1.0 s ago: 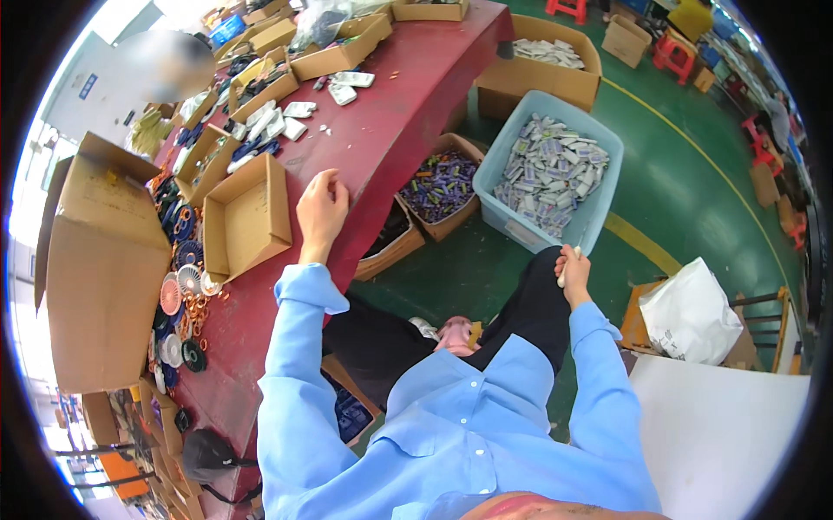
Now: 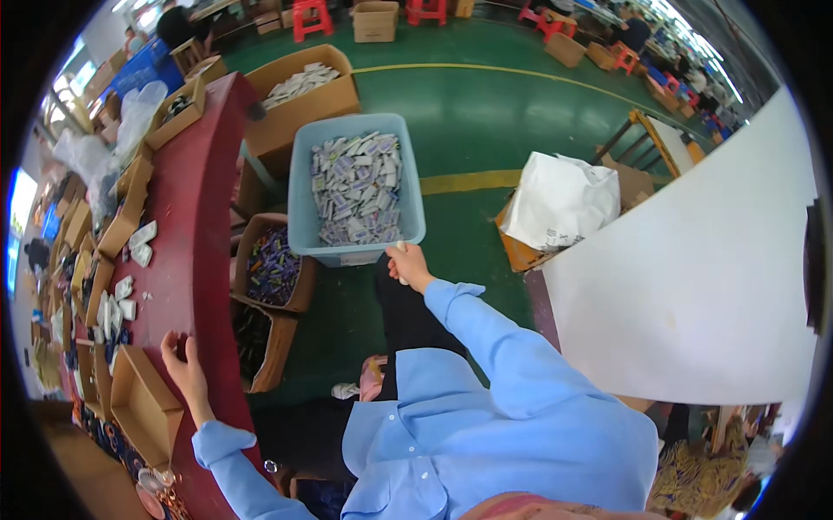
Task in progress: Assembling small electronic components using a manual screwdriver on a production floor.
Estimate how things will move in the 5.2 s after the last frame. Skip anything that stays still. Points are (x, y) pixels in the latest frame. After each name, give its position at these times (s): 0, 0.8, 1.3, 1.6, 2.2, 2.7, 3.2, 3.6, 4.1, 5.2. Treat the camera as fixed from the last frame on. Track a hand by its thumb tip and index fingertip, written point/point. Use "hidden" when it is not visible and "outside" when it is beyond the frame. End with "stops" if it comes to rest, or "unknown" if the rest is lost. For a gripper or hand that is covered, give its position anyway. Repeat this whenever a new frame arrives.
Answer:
left hand: (186, 340)/(171, 332) (188, 348)/(174, 339) (195, 354)/(184, 348) (166, 349)/(155, 339) unknown

